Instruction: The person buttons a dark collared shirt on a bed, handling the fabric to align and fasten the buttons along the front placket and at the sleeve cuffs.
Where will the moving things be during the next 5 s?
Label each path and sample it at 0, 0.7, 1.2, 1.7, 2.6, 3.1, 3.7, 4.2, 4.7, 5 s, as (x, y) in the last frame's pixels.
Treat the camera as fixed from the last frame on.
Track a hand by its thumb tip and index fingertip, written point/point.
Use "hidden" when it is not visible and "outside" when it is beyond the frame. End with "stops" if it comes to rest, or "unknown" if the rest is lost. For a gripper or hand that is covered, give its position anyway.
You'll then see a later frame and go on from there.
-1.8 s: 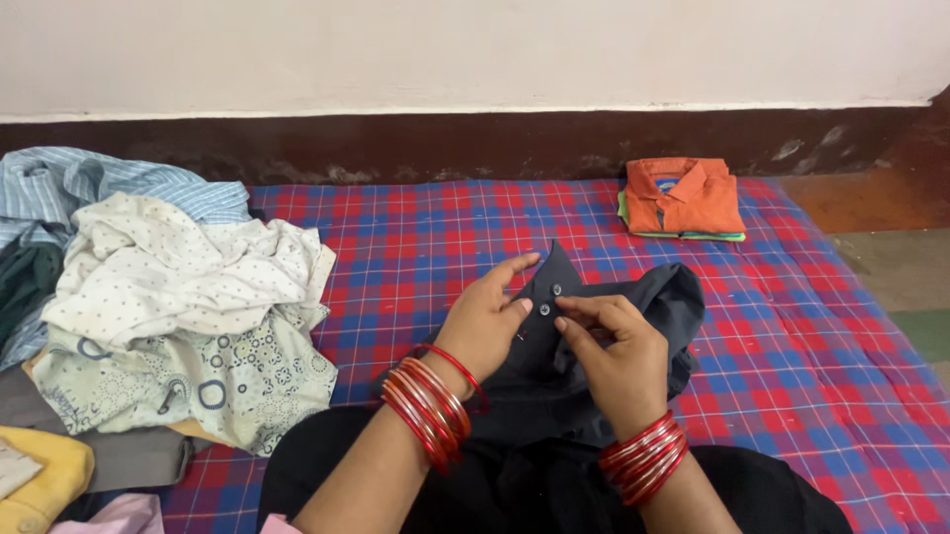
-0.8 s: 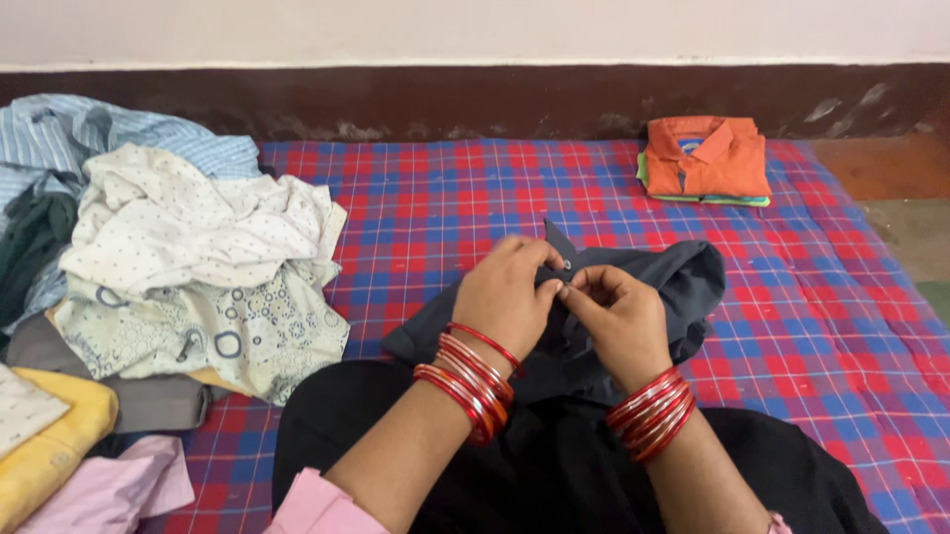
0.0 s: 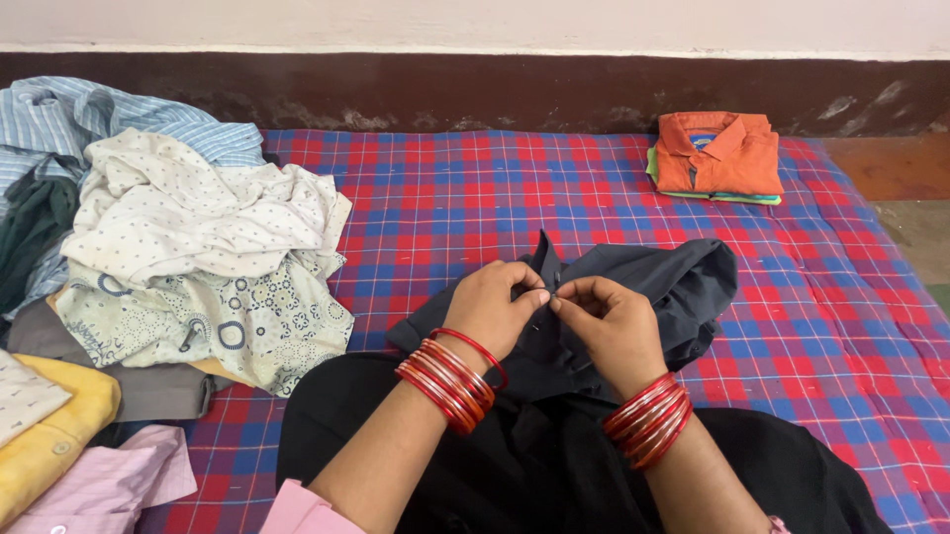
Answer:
dark collared shirt: (558, 329) (559, 327) (561, 329) (555, 329) (553, 333) (556, 334) (556, 331) (574, 316) (565, 319) (534, 315)
left hand: (545, 295)/(535, 292) (556, 296)/(537, 292) (555, 291)/(541, 287) (551, 289)/(537, 278) (543, 299)/(542, 287) (542, 303)/(541, 295) (529, 268)/(534, 265) (482, 214)/(481, 169) (539, 278)/(505, 253) (466, 270)/(479, 276)
right hand: (555, 303)/(559, 298) (565, 297)/(568, 298) (570, 294)/(570, 291) (564, 292)/(564, 288) (559, 306)/(571, 293) (554, 314)/(565, 293) (571, 301)/(575, 289) (607, 309)/(646, 254) (596, 322)/(572, 290) (570, 313)/(556, 303)

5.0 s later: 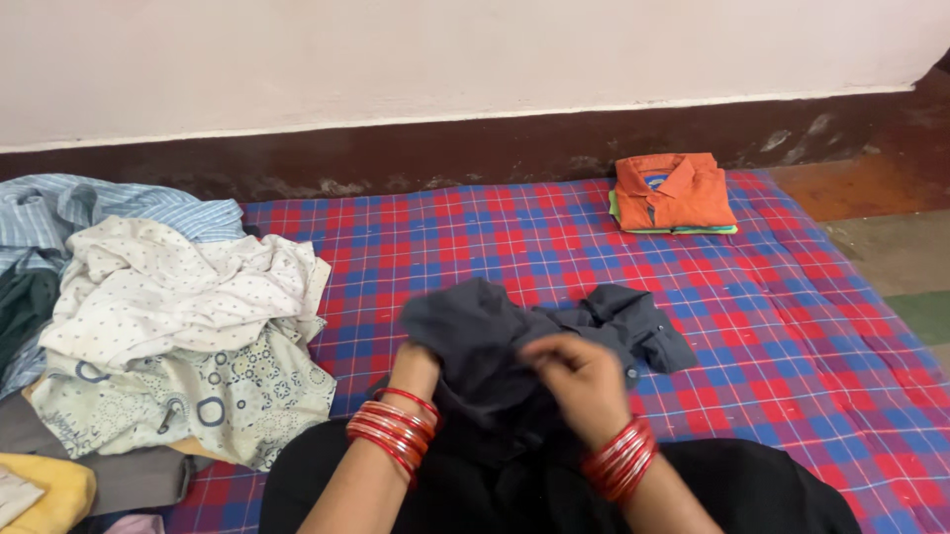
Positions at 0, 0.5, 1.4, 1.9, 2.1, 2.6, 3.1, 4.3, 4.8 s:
dark collared shirt: (508, 363) (515, 372) (562, 344) (505, 366) (496, 360) (503, 324) (513, 262) (572, 53) (555, 82)
left hand: (439, 322)/(454, 327) (426, 319)/(425, 325) (525, 314)/(502, 289) (480, 258)/(470, 246) (423, 253)/(444, 225) (334, 215)/(372, 191) (272, 82)/(290, 60) outside outside
right hand: (539, 360)/(525, 351) (582, 353)/(573, 343) (505, 380)/(496, 336) (594, 338)/(595, 319) (630, 346)/(611, 323) (688, 288)/(684, 269) (738, 140)/(719, 145) outside outside

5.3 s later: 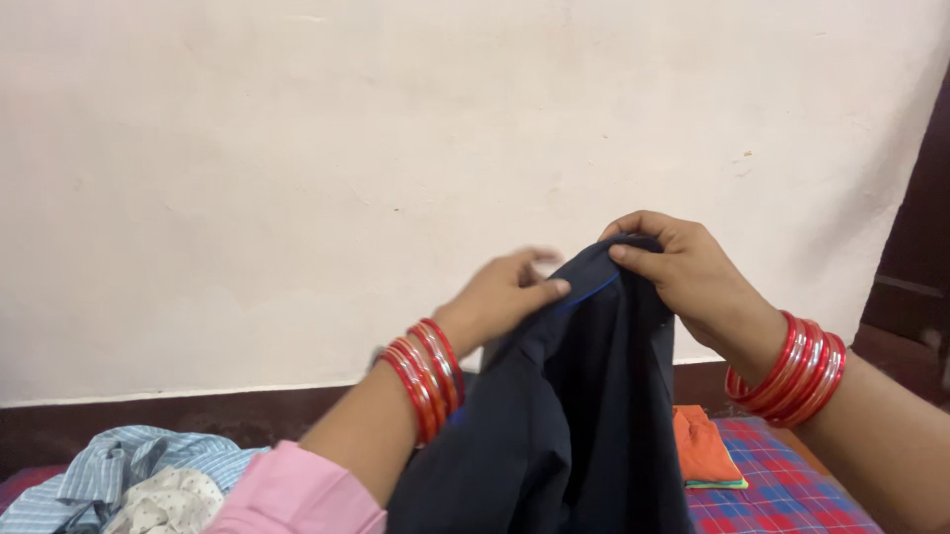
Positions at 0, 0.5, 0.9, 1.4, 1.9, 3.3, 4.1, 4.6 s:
dark collared shirt: (557, 430) (527, 453) (563, 443) (545, 437) (556, 414) (464, 460) (578, 451) (495, 467)
left hand: (564, 289)/(559, 262) (552, 303)/(533, 296) (481, 371)/(469, 350) (371, 282)/(371, 276) (350, 232)/(346, 232) (346, 279)/(341, 275) (486, 330)/(482, 319) (504, 313)/(494, 306)
right hand: (617, 249)/(604, 246) (576, 308)/(566, 280) (700, 262)/(696, 253) (727, 272)/(716, 261) (763, 230)/(751, 226) (773, 484)/(765, 492) (694, 334)/(710, 328) (596, 479)/(566, 476)

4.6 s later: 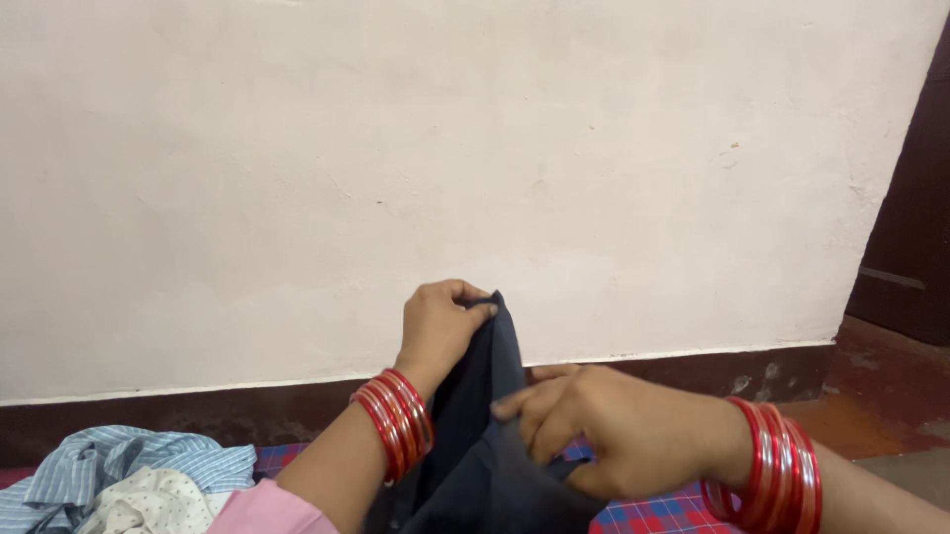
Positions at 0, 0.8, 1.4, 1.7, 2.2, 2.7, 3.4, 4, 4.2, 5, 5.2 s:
dark collared shirt: (482, 467) (554, 455) (546, 449) (547, 454) (545, 474) (538, 499) outside (525, 512) (511, 512) outside outside
left hand: (490, 308)/(481, 301) (562, 354)/(575, 346) (562, 340)/(562, 313) (558, 370)/(549, 362) (533, 352)/(533, 350) (546, 366)/(531, 319) (521, 356)/(516, 333) (445, 341)/(441, 335) (420, 332)/(412, 328) (412, 368)/(403, 364) (462, 378)/(470, 364)
right hand: (585, 480)/(555, 478) (575, 306)/(567, 334) (588, 301)/(568, 315) (587, 304)/(570, 314) (575, 305)/(559, 322) (579, 315)/(555, 335) (551, 366)/(551, 358) (585, 345)/(584, 354) (599, 345)/(586, 347) (621, 385)/(613, 375) (597, 393)/(589, 382)

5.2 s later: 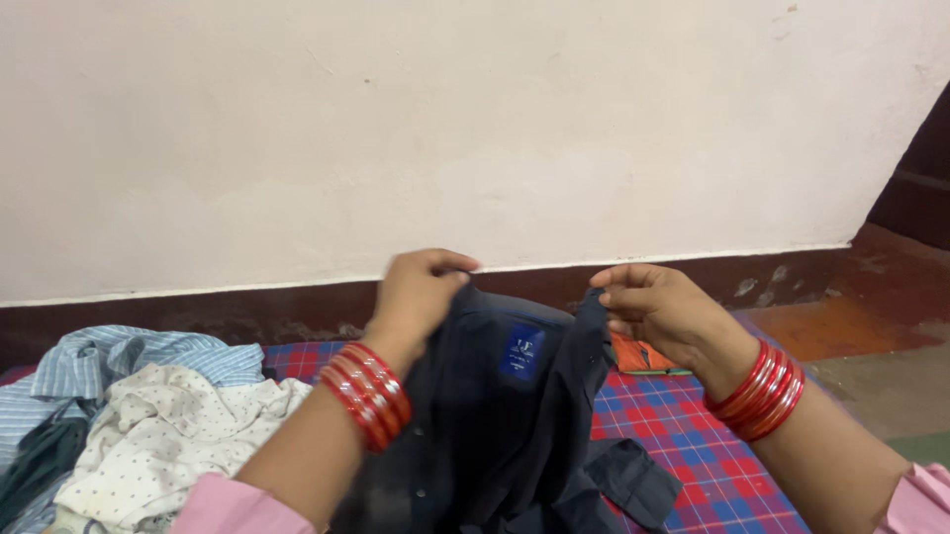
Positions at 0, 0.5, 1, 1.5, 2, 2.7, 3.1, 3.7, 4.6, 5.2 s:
dark collared shirt: (490, 438) (522, 425) (531, 409) (523, 424) (517, 440) (520, 409) (583, 267) (621, 315) (527, 417) (529, 458)
left hand: (466, 276)/(475, 262) (555, 323)/(574, 301) (540, 279)/(544, 265) (540, 232)/(542, 219) (545, 232)/(550, 224) (513, 186)/(521, 187) outside (519, 36)/(542, 6) (497, 348)/(503, 339) (512, 408)/(509, 392)
right hand: (606, 296)/(597, 286) (583, 294)/(572, 279) (588, 256)/(577, 240) (578, 240)/(597, 230) (587, 241)/(605, 235) (576, 205)/(582, 198) (647, 3)/(641, 7) (740, 68)/(715, 86) (535, 356)/(541, 352) (530, 405)/(528, 404)

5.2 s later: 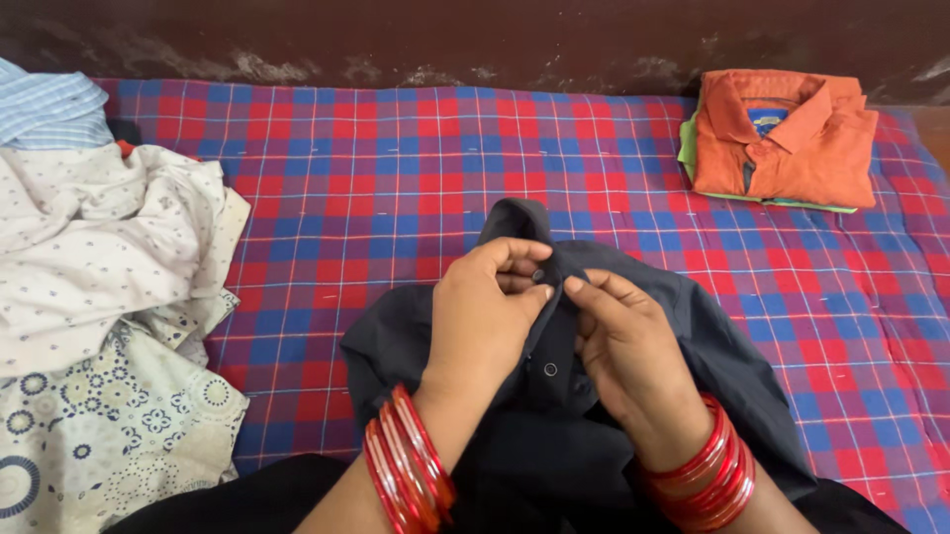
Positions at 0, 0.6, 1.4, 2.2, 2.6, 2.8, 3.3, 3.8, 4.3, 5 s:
left hand: (545, 290)/(542, 257) (539, 319)/(549, 303) (547, 314)/(539, 292) (537, 302)/(534, 293) (542, 306)/(542, 291) (563, 312)/(542, 291) (534, 309)/(531, 304) (550, 312)/(541, 316) (535, 308)/(535, 315) (539, 303)/(539, 306)
right hand: (577, 279)/(572, 278) (563, 320)/(559, 318) (560, 319)/(574, 315) (570, 319)/(556, 310) (559, 322)/(556, 312) (563, 316)/(561, 310) (537, 334)/(556, 313) (553, 324)/(564, 305) (550, 324)/(562, 302) (557, 310)/(556, 303)

